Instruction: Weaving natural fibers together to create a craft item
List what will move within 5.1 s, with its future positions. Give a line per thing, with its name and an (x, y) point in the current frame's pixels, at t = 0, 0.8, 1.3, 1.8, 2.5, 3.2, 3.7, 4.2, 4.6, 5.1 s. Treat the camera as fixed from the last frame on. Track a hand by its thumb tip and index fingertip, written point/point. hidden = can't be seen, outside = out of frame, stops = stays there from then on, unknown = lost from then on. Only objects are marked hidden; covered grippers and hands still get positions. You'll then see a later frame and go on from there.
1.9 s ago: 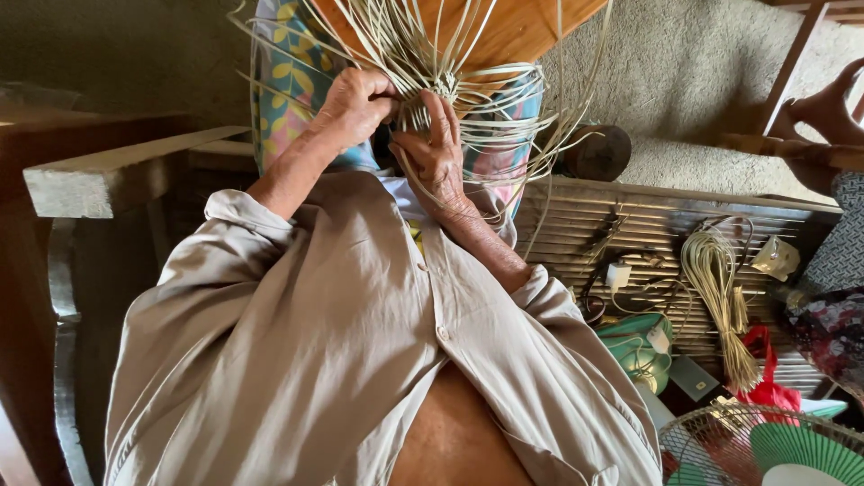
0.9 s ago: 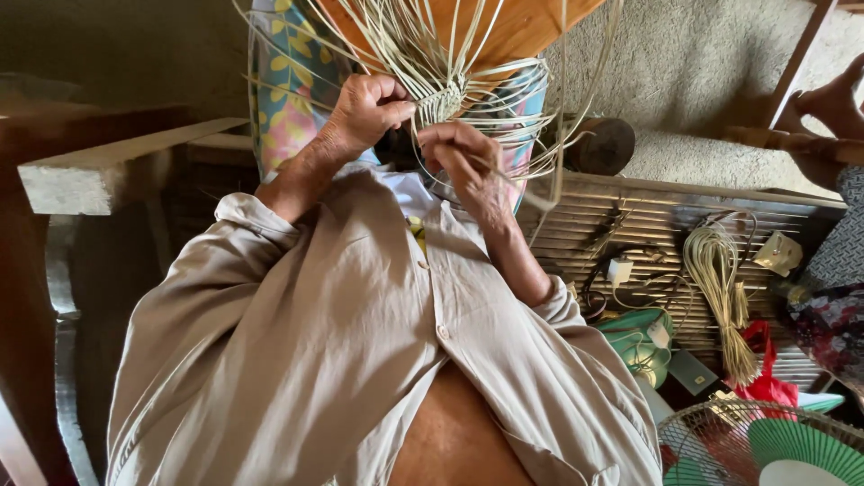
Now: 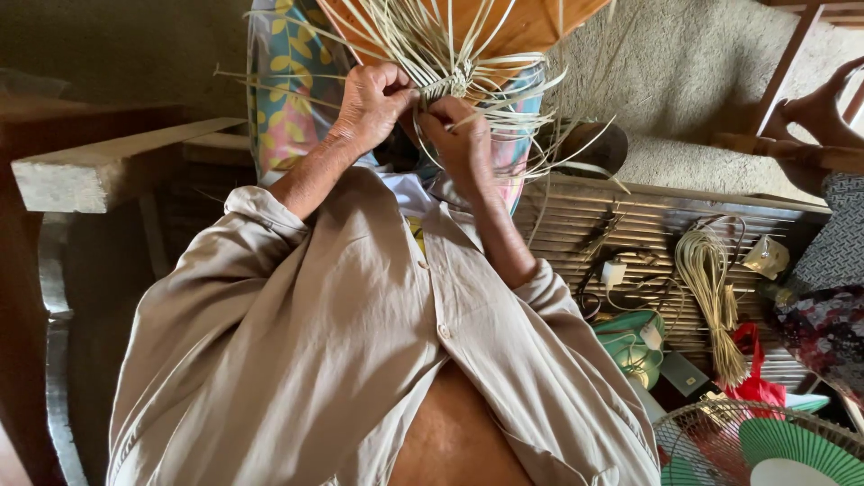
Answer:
left hand: (419, 92)/(408, 96) (413, 96)/(406, 101) (419, 96)/(409, 110) (413, 89)/(399, 108) (420, 93)/(402, 112) (423, 99)/(411, 110) (424, 93)/(416, 103) (412, 91)/(391, 102) (411, 93)/(389, 86) (416, 88)/(379, 92)
right hand: (423, 118)/(423, 119) (418, 80)/(412, 80) (414, 81)/(409, 78) (422, 124)/(419, 130) (422, 125)/(417, 128) (438, 104)/(419, 100) (424, 89)/(416, 75) (442, 105)/(458, 122) (426, 112)/(424, 115) (424, 113)/(426, 124)

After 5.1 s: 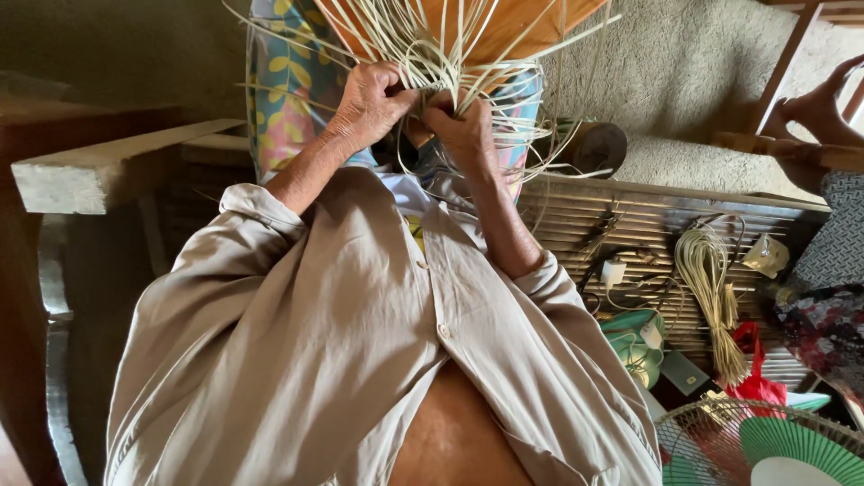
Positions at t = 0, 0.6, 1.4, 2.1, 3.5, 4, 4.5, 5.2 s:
left hand: (415, 89)/(379, 93) (423, 95)/(402, 106) (417, 85)/(422, 87) (423, 97)/(403, 72) (435, 97)/(423, 103) (443, 97)/(447, 86) (437, 89)/(434, 93) (428, 89)/(413, 101)
right hand: (424, 114)/(426, 124) (435, 104)/(415, 92) (420, 103)/(418, 96) (444, 105)/(448, 104) (447, 102)/(430, 90) (439, 81)/(451, 84) (438, 82)/(432, 64) (458, 116)/(463, 100)

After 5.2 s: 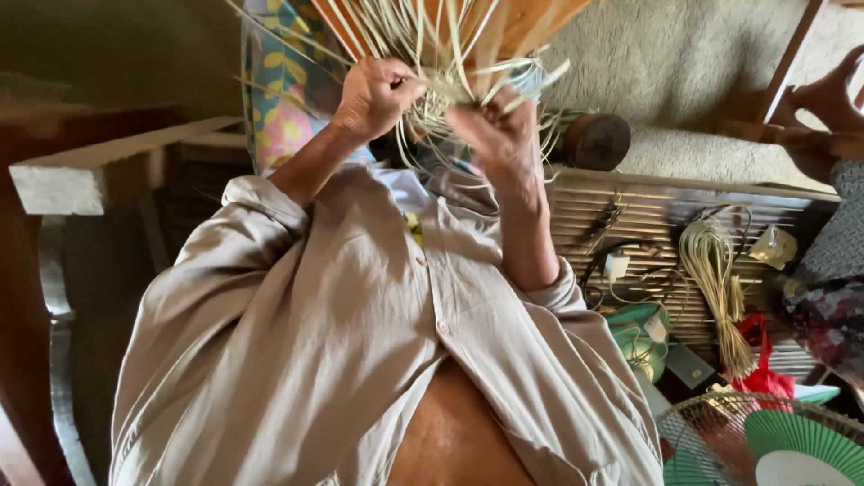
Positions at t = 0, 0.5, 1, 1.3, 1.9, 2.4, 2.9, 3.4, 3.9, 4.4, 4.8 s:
woven fiber piece with loose strands: (432, 92) (441, 85) (443, 88) (447, 89) (446, 91) (443, 87) (440, 90) (434, 79) (433, 93) (442, 76) (442, 76)
left hand: (422, 85)/(407, 97) (424, 90)/(407, 72) (427, 96)/(410, 112) (435, 95)/(431, 96) (430, 97)/(416, 89) (427, 96)/(408, 94) (424, 85)/(400, 103) (420, 81)/(415, 84) (420, 82)/(403, 101) (427, 85)/(426, 74) (434, 77)/(424, 69)
right hand: (447, 112)/(452, 95) (436, 117)/(434, 130) (444, 108)/(443, 134) (442, 111)/(441, 128) (447, 115)/(454, 124) (442, 117)/(445, 124) (455, 87)/(439, 86) (428, 97)/(428, 81) (447, 98)/(453, 89) (433, 101)/(433, 101) (443, 105)/(440, 110)

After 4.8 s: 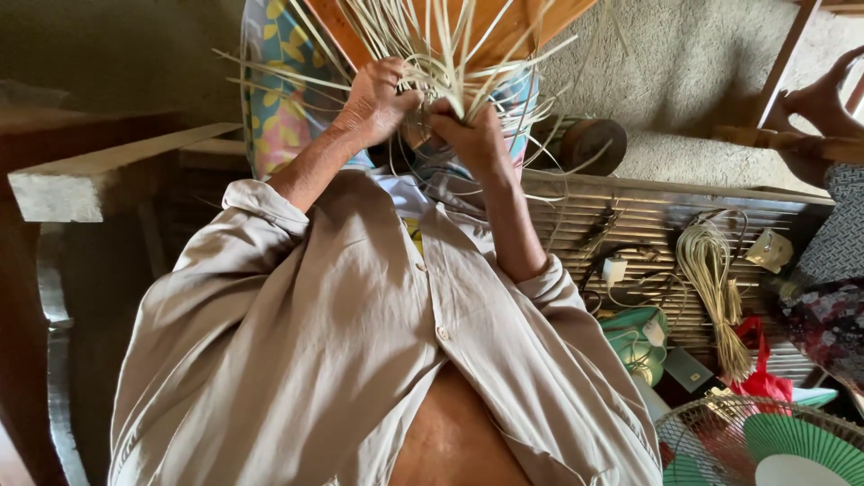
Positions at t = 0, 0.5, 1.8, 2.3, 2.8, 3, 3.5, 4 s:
left hand: (425, 85)/(414, 77) (408, 93)/(420, 81) (413, 97)/(398, 71) (415, 99)/(401, 69) (407, 97)/(416, 100) (420, 97)/(420, 84) (401, 90)/(414, 82) (418, 82)/(418, 78)
right hand: (432, 114)/(429, 120) (446, 87)/(447, 101) (431, 121)/(431, 131) (438, 112)/(431, 114) (444, 91)/(447, 106) (438, 78)/(436, 69) (416, 119)/(410, 106) (420, 129)/(409, 117)

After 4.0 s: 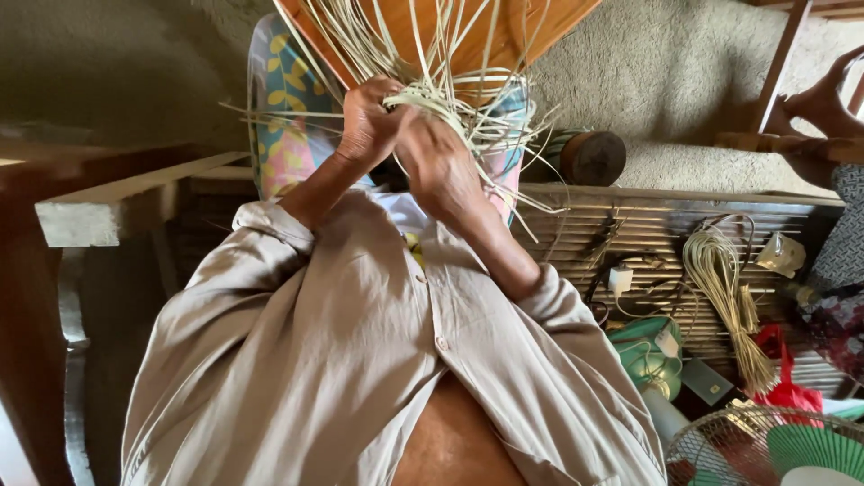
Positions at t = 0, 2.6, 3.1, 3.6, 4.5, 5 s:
woven fiber piece with loose strands: (425, 97) (408, 113) (387, 112) (411, 109) (414, 97) (416, 92)
left hand: (411, 101)/(411, 98) (362, 79)/(343, 99) (340, 48)/(321, 50) (375, 111)/(370, 131) (418, 97)/(414, 93) (360, 106)/(365, 118)
right hand: (411, 142)/(400, 133) (413, 153)/(413, 149) (418, 165)/(414, 162) (414, 147)/(418, 132) (421, 104)/(429, 109) (390, 137)/(384, 122)

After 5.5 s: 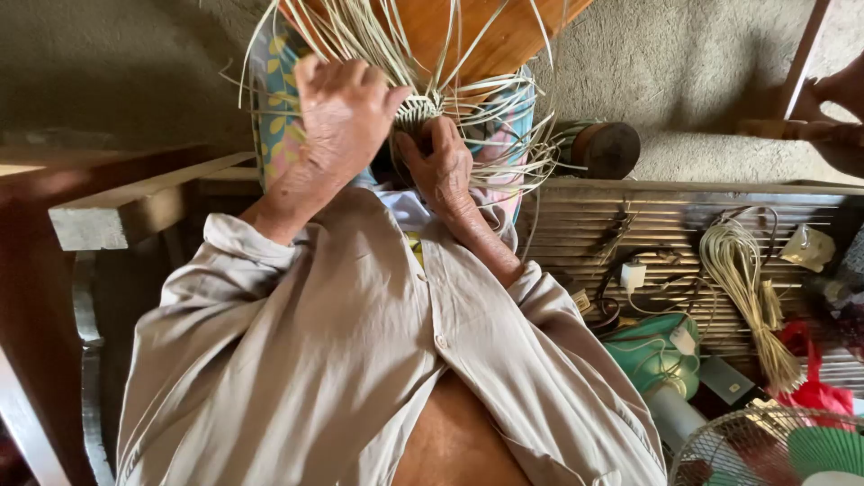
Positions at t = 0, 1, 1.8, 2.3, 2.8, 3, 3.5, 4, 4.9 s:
woven fiber piece with loose strands: (417, 107) (412, 109) (424, 115) (428, 112) (417, 116) (418, 121) (409, 113) (407, 124) (405, 120)
left hand: (407, 85)/(372, 97) (384, 129)/(378, 130) (403, 126)/(399, 130) (408, 126)/(400, 130) (402, 126)/(400, 124) (399, 128)/(395, 126) (394, 126)/(391, 128) (388, 119)/(386, 121) (387, 121)/(383, 130)
right hand: (402, 137)/(425, 142) (404, 134)/(425, 142) (397, 177)/(412, 131) (419, 165)/(446, 116) (424, 149)/(403, 103) (457, 182)/(427, 146) (392, 111)/(393, 97) (389, 114)/(387, 114) (399, 98)/(401, 97)

